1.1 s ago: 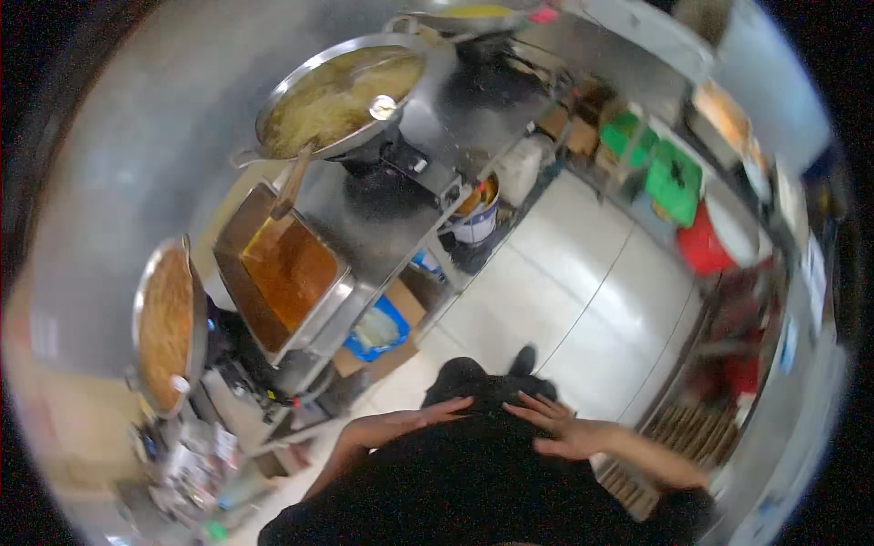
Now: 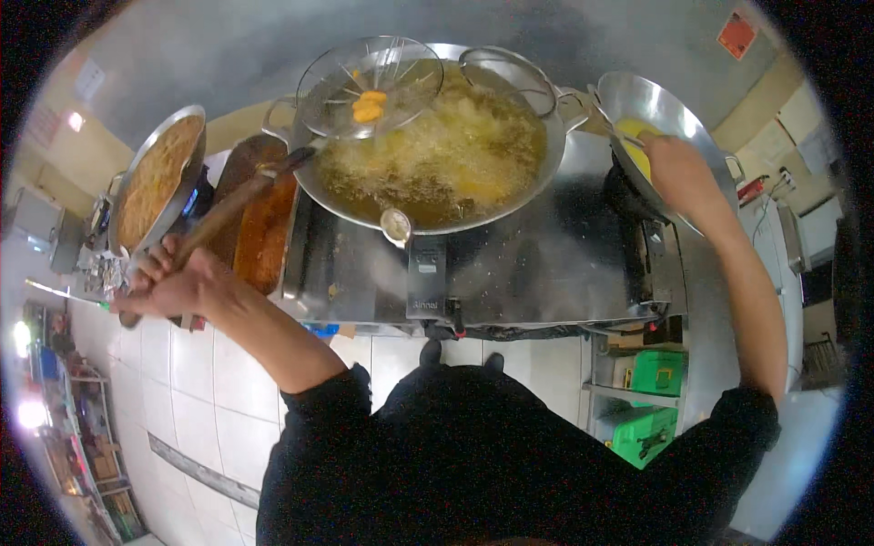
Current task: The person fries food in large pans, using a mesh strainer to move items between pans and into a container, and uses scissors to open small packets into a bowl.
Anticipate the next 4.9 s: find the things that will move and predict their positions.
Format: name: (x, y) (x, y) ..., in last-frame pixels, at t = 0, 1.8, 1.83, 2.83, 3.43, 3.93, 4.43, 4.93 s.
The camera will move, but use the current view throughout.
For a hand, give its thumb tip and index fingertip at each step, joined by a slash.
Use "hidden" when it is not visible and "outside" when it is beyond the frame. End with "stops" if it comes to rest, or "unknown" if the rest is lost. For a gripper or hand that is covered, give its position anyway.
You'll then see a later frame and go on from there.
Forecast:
wire spider strainer with wooden handle: (289, 161) (278, 115) (278, 115) (287, 133) (278, 133) (281, 138) (287, 141) (295, 128)
metal fine-mesh strainer: (553, 98) (508, 109) (508, 108) (502, 161) (460, 141) (517, 129) (531, 112) (530, 93)
left hand: (109, 318)/(149, 290) (57, 306)/(86, 260) (57, 305)/(86, 259) (71, 307)/(102, 269) (65, 313)/(95, 274) (68, 300)/(102, 269) (70, 289)/(103, 257) (72, 262)/(112, 231)
right hand: (659, 159)/(644, 141) (604, 138)/(591, 126) (607, 140)/(592, 126) (565, 170)/(563, 179) (522, 159)/(511, 163) (602, 147)/(590, 139) (631, 140)/(617, 124) (670, 171)/(634, 134)

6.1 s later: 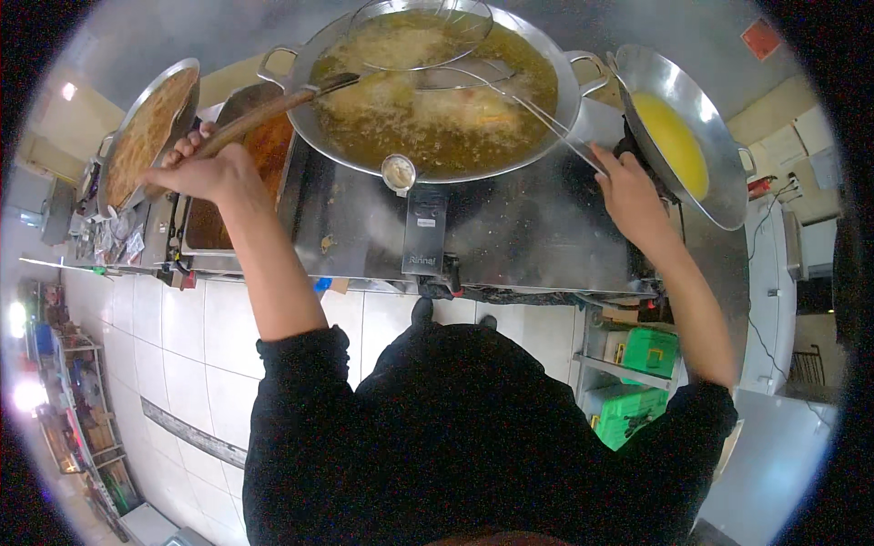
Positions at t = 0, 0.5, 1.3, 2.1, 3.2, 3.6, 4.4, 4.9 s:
wire spider strainer with wooden handle: (328, 86) (331, 90) (307, 66) (334, 96) (350, 139) stops
metal fine-mesh strainer: (505, 93) (522, 96) (483, 72) (525, 96) (549, 114) (549, 114) hidden hidden
left hand: (135, 186)/(175, 163) (120, 215)/(165, 192) (90, 189)/(119, 139) (163, 154)/(183, 144) (437, 235)/(422, 210) (409, 284)/(419, 288) (422, 288)/(425, 285) (328, 479)/(333, 450)
right hand: (603, 178)/(596, 148) (621, 188)/(620, 158) (549, 132)/(548, 118) (605, 175)/(610, 146) (666, 250)/(680, 227) (568, 363)/(557, 344) (482, 409)/(470, 389) (418, 312)/(423, 304)

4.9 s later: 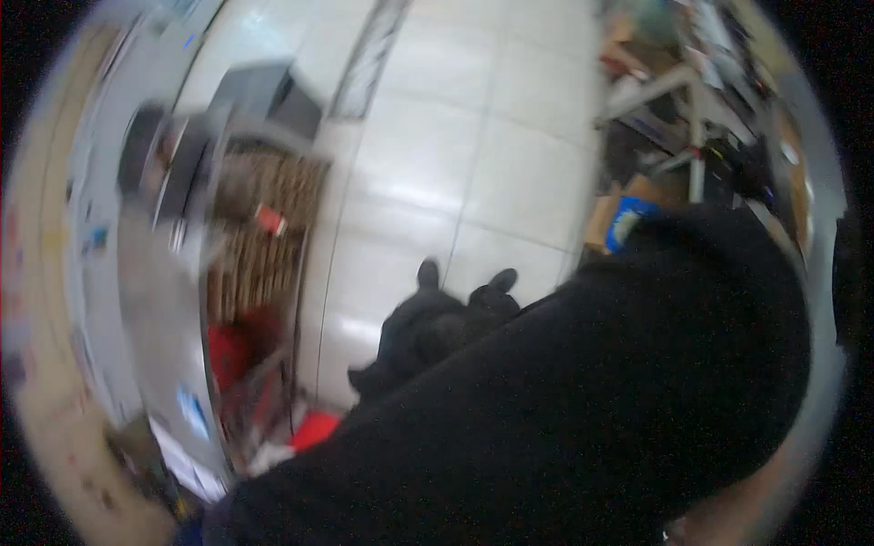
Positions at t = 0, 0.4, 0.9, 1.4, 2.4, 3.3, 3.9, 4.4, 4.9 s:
wire spider strainer with wooden handle: (739, 413) (739, 413) (739, 413) (739, 413) (749, 424) (755, 415) (760, 399) (760, 399) hidden
metal fine-mesh strainer: hidden hidden hidden hidden (714, 518) (707, 506) (789, 445) (740, 298) (826, 273)
left hand: (654, 429)/(654, 416) (595, 206)/(591, 206) (432, 108)/(428, 113) (530, 69)/(521, 75) (756, 423)/(745, 429) (754, 397)/(737, 403) (756, 178)/(746, 179) (781, 144)/(784, 141) (695, 126)/(694, 134)
right hand: (612, 378)/(609, 375) (636, 391)/(628, 386) (618, 402)/(609, 406) (628, 435)/(619, 439) outside (648, 538)/(642, 532) (731, 490)/(725, 488) (689, 274)/(691, 286) (807, 300)/(810, 304)

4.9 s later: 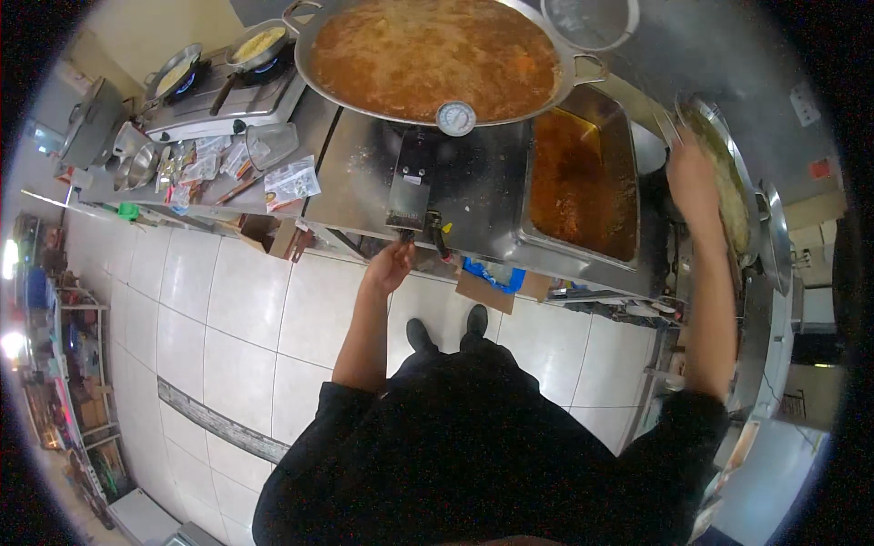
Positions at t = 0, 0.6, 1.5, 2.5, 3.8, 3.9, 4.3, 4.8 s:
metal fine-mesh strainer: (628, 57) (541, 74) (544, 37) (557, 106) (544, 21) (564, 17) (568, 83) (487, 88)
dial probe thermometer: (455, 117) (455, 117) (453, 117) (461, 106) (346, 33) (345, 29) (331, 58) (289, 109)
left hand: (391, 236)/(403, 240) (405, 224)/(396, 218) (459, 158)/(453, 119) (459, 136)/(479, 76) (377, 63)/outside (380, 59)/outside (362, 92)/(334, 15) (322, 140)/(272, 77)
right hand: (675, 149)/(676, 135) (573, 88)/(575, 97) (615, 64)/(617, 74) (588, 109)/(594, 122) (617, 40)/(615, 36) (632, 48)/(630, 47) (624, 97)/(628, 106) (520, 93)/(526, 106)

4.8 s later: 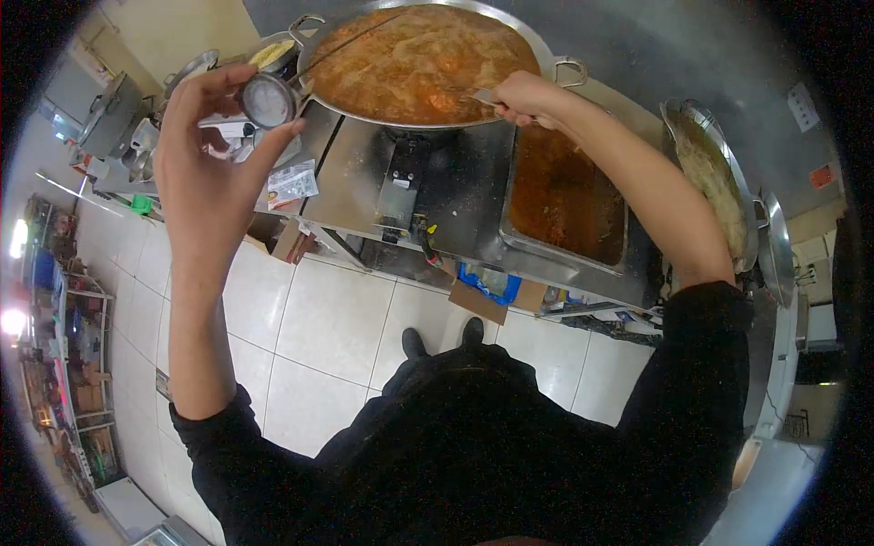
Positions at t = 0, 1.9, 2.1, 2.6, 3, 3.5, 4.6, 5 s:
metal fine-mesh strainer: (464, 93) (551, 80) (541, 94) (520, 76) (525, 71) (543, 73) (526, 31) (700, 231)
dial probe thermometer: (269, 100) (425, 148) (446, 167) (444, 123) stops
left hand: (291, 122)/(256, 75) (433, 176)/(432, 121) (452, 191)/(457, 135) (448, 141)/(451, 104) (449, 147)/(455, 97) (366, 370)/(366, 373) (366, 372)/(368, 383) (408, 392)/(406, 396)
right hand: (495, 97)/(500, 108) (611, 81)/(619, 92) (576, 89)/(578, 101) (569, 63)/(566, 74) (574, 59)/(572, 70) (613, 20)/(628, 28) (595, 78)/(595, 90) (645, 334)/(657, 309)

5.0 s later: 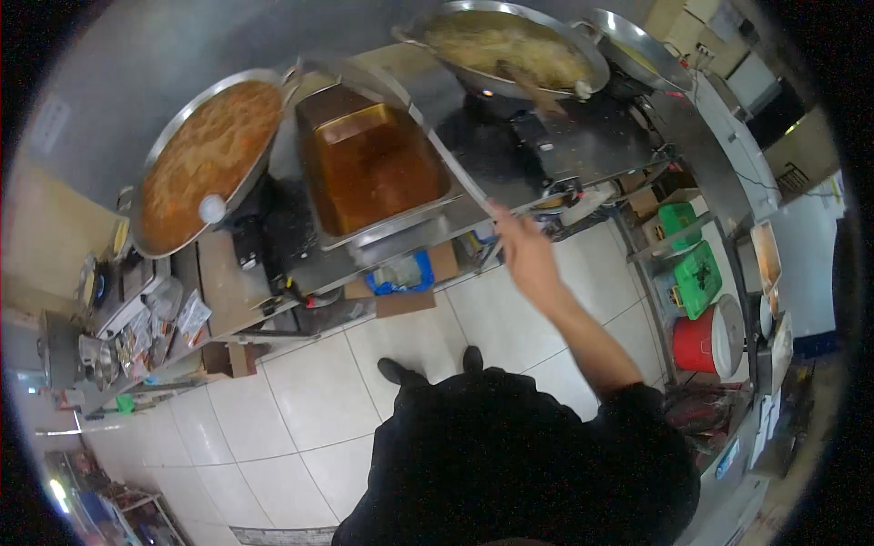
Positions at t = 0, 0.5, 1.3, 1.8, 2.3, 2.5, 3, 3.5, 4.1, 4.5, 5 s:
wire spider strainer with wooden handle: (516, 76) (516, 76) (516, 76) (493, 26) (474, 18) (472, 28) (485, 49) hidden hidden hidden hidden
metal fine-mesh strainer: (407, 106) (445, 163) (457, 165) (491, 199) (494, 184) (494, 188) (487, 174) (469, 205) hidden hidden hidden
left hand: (381, 415)/(388, 418) (450, 339)/(450, 339) (575, 110)/(520, 92) outside outside outside (448, 20)/(434, 24) (554, 101)/(502, 106) (711, 277)/(690, 275) (717, 420)/(696, 427) (684, 473)/(666, 474)
right hand: (509, 231)/(497, 200) (501, 236)/(489, 207) (506, 218)/(496, 206) (505, 228)/(489, 206) (516, 230)/(494, 210) (515, 228)/(495, 206) (509, 219)/(491, 200) (603, 278)/(593, 271) (654, 365)/(630, 379) (660, 393)/(635, 401) (578, 406)/(573, 394)

